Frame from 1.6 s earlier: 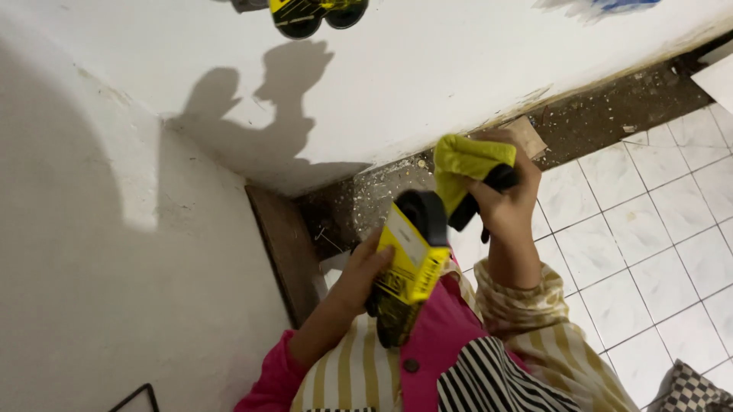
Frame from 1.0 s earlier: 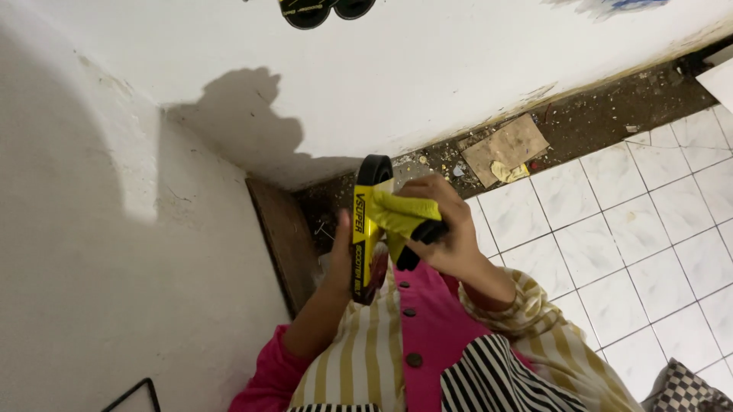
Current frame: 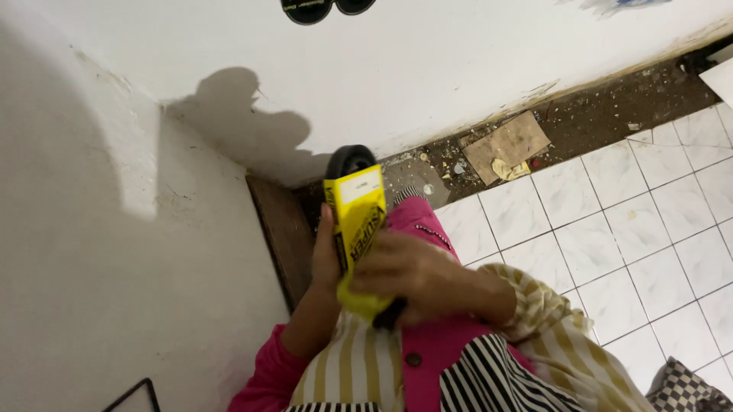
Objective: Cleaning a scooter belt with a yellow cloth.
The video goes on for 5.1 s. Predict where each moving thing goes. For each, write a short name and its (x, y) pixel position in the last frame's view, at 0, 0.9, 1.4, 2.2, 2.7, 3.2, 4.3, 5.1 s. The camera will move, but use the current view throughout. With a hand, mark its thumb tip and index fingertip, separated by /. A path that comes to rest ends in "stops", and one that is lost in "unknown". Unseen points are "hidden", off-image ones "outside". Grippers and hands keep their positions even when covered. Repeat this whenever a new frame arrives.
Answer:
black scooter belt in yellow sleeve: (357, 221) (379, 234) (377, 231) (355, 217) (364, 222) (380, 233) (336, 207) (335, 207)
yellow and black cloth: (369, 302) (415, 188) (424, 197) (404, 243) (418, 215) (441, 177) (396, 276) (382, 274)
left hand: (322, 212)/(362, 207) (346, 221)/(377, 208) (337, 215)/(375, 207) (309, 204)/(344, 195) (305, 201)/(344, 190) (287, 205)/(318, 193) (297, 195)/(323, 183) (291, 204)/(326, 189)
right hand: (372, 317)/(351, 276) (404, 211)/(408, 169) (413, 230)/(414, 186) (407, 268)/(392, 224) (410, 238)/(411, 197) (421, 192)/(433, 157) (389, 293)/(384, 265) (393, 296)/(375, 251)

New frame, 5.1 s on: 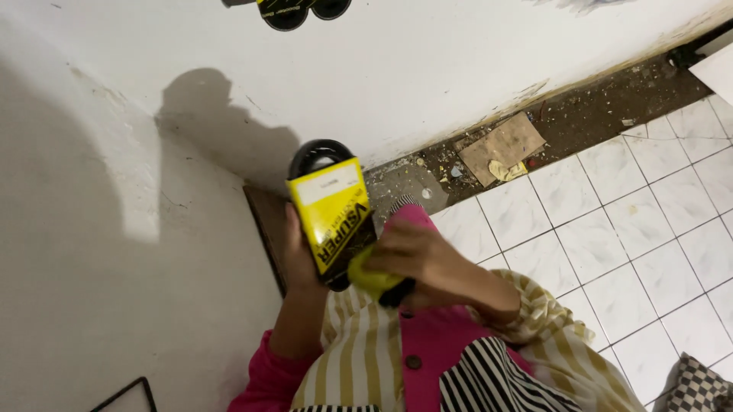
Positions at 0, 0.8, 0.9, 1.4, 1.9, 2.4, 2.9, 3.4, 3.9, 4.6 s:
black scooter belt in yellow sleeve: (332, 213) (355, 223) (366, 232) (358, 226) (357, 222) (354, 222) (367, 211) (376, 242) (366, 213) (367, 227)
yellow and black cloth: (379, 277) (387, 232) (407, 195) (392, 231) (368, 286) (363, 307) (375, 244) (404, 193) (378, 251) (408, 185)
left hand: (288, 213)/(323, 196) (320, 219)/(347, 204) (334, 225)/(360, 208) (333, 220)/(350, 202) (324, 216)/(346, 200) (324, 208)/(336, 191) (345, 218)/(357, 198) (368, 223)/(372, 201) (351, 211)/(359, 189) (338, 220)/(360, 198)
right hand: (391, 298)/(372, 254) (387, 247)/(383, 211) (394, 217)/(398, 177) (388, 240)/(383, 205) (380, 302)/(356, 262) (364, 321)/(343, 280) (377, 267)/(367, 217) (394, 210)/(396, 171) (372, 262)/(369, 232) (400, 219)/(399, 177)

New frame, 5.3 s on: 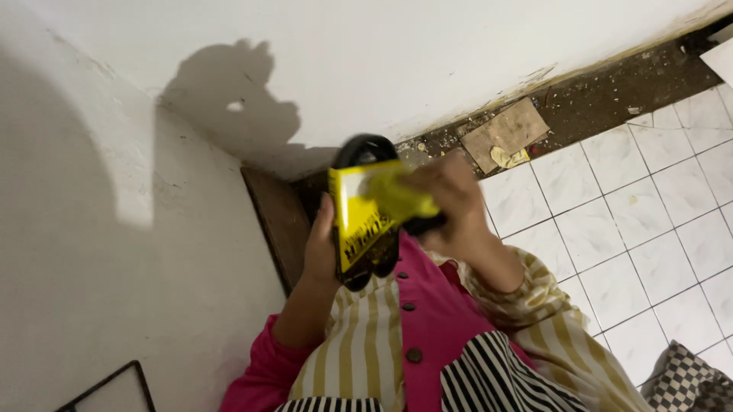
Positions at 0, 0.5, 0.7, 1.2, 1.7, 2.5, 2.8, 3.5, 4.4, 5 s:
black scooter belt in yellow sleeve: (363, 215) (368, 218) (333, 202) (324, 188) (346, 197) (340, 195) (365, 219) (376, 244) (415, 307) (370, 242)
yellow and black cloth: (403, 197) (430, 172) (398, 233) (407, 250) (433, 255) (402, 291) (425, 240) (451, 229) (487, 262) (454, 273)
left hand: (324, 201)/(355, 192) (319, 205)/(348, 190) (292, 200)/(324, 182) (283, 187)/(321, 174) (312, 193)/(330, 173) (314, 195)/(336, 182) (336, 204)/(346, 180) (351, 227)/(360, 196) (398, 290)/(420, 254) (341, 234)/(349, 193)
right hand: (397, 220)/(400, 180) (411, 191)/(422, 149) (403, 259)/(390, 207) (413, 263)/(396, 235) (438, 287)/(416, 234) (402, 307)/(385, 274) (407, 264)/(402, 217) (429, 243)/(432, 195) (466, 286)/(463, 254) (441, 283)/(442, 257)

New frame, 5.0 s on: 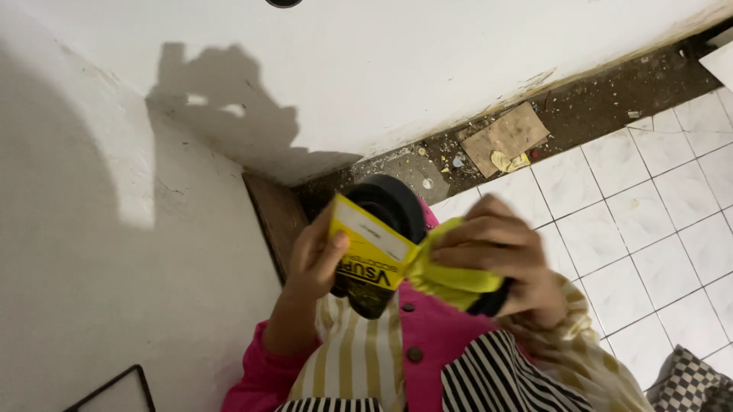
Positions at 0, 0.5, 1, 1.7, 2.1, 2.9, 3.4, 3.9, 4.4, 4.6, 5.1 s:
black scooter belt in yellow sleeve: (372, 245) (351, 224) (342, 211) (340, 201) (337, 200) (331, 196) (376, 232) (367, 221) (350, 200) (354, 200) (344, 197)
yellow and black cloth: (456, 276) (435, 270) (402, 262) (402, 263) (396, 265) (404, 281) (438, 171) (407, 203) (369, 288) (373, 280) (370, 274)
left hand: (344, 237)/(351, 197) (327, 223)/(334, 187) (320, 217)/(328, 191) (318, 204)/(329, 182) (314, 207)/(326, 185) (303, 197)/(316, 186) (355, 214)/(366, 193) (340, 222)/(362, 203) (313, 201)/(360, 189) (319, 203)/(357, 192) (306, 202)/(348, 190)
right hand: (443, 285)/(444, 260) (446, 305)/(424, 238) (404, 290)/(394, 242) (404, 278)/(391, 239) (400, 284)/(382, 239) (395, 295)/(382, 264) (427, 176)/(434, 147) (391, 218)/(401, 177) (380, 300)/(350, 263) (382, 277)/(357, 252) (370, 281)/(354, 245)

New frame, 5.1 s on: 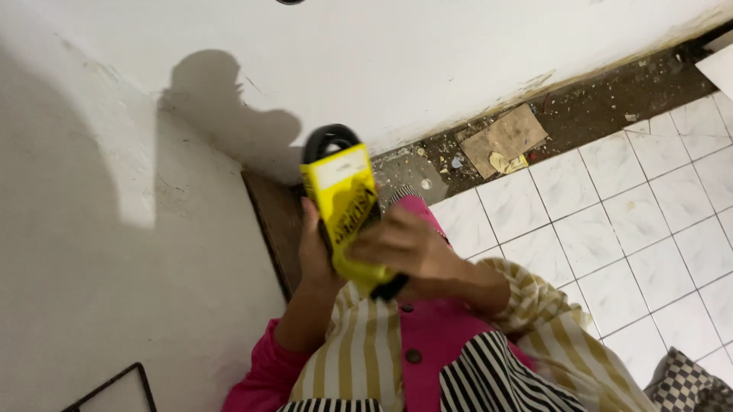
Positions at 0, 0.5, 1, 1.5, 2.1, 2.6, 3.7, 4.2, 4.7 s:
black scooter belt in yellow sleeve: (342, 197) (368, 216) (329, 200) (308, 211) (302, 218) (277, 219) (290, 222) (305, 224) (309, 220)
yellow and black cloth: (369, 274) (404, 171) (388, 223) (391, 227) (387, 221) (361, 296) (379, 225) (378, 220) (376, 230)
left hand: (305, 202)/(347, 190) (333, 217)/(365, 202) (287, 198)/(331, 173) (268, 229)/(287, 192) (252, 258)/(270, 193) (238, 266)/(254, 193) (250, 239)/(278, 180) (265, 247)/(287, 194) (280, 249)/(298, 200)
right hand: (369, 280)/(353, 245) (389, 187)/(396, 148) (383, 233)/(379, 203) (377, 224)/(381, 204) (375, 233)/(377, 203) (360, 313)/(342, 279) (368, 235)/(372, 205) (367, 236)/(369, 203) (368, 250)/(368, 215)

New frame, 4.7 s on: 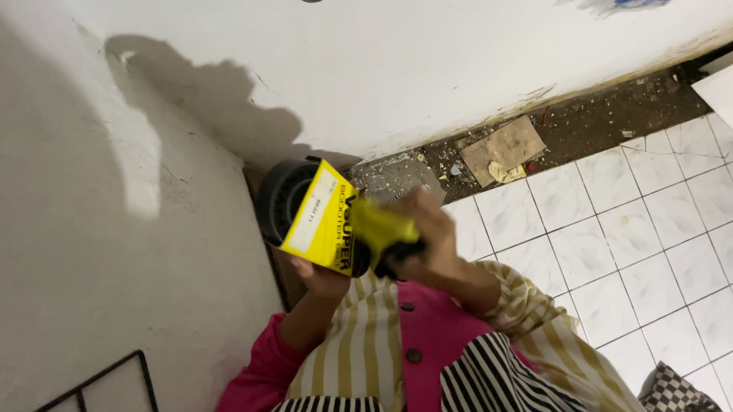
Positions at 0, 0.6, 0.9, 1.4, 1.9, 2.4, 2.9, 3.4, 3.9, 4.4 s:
black scooter belt in yellow sleeve: (317, 219) (320, 220) (323, 213) (338, 219) (347, 224) (353, 225) (356, 225) (364, 224) (368, 226) (363, 201)
yellow and black cloth: (385, 231) (383, 230) (374, 254) (389, 238) (400, 206) (407, 198) (401, 206) (413, 184) (417, 189) (373, 263)
left hand: (287, 246)/(306, 198) (297, 253)/(312, 211) (307, 259)/(322, 220) (322, 262)/(336, 228) (329, 266)/(345, 235) (342, 262)/(352, 226) (337, 244)/(355, 216) (340, 239)/(366, 206) (347, 247)/(365, 207) (342, 250)/(356, 219)
right hand: (377, 251)/(378, 216) (375, 251)/(376, 211) (351, 259)/(361, 233) (384, 249)/(377, 216) (384, 225)/(391, 186) (390, 220)/(399, 184) (386, 230)/(392, 181) (398, 201)/(410, 162) (398, 210)/(412, 165) (376, 264)/(370, 241)

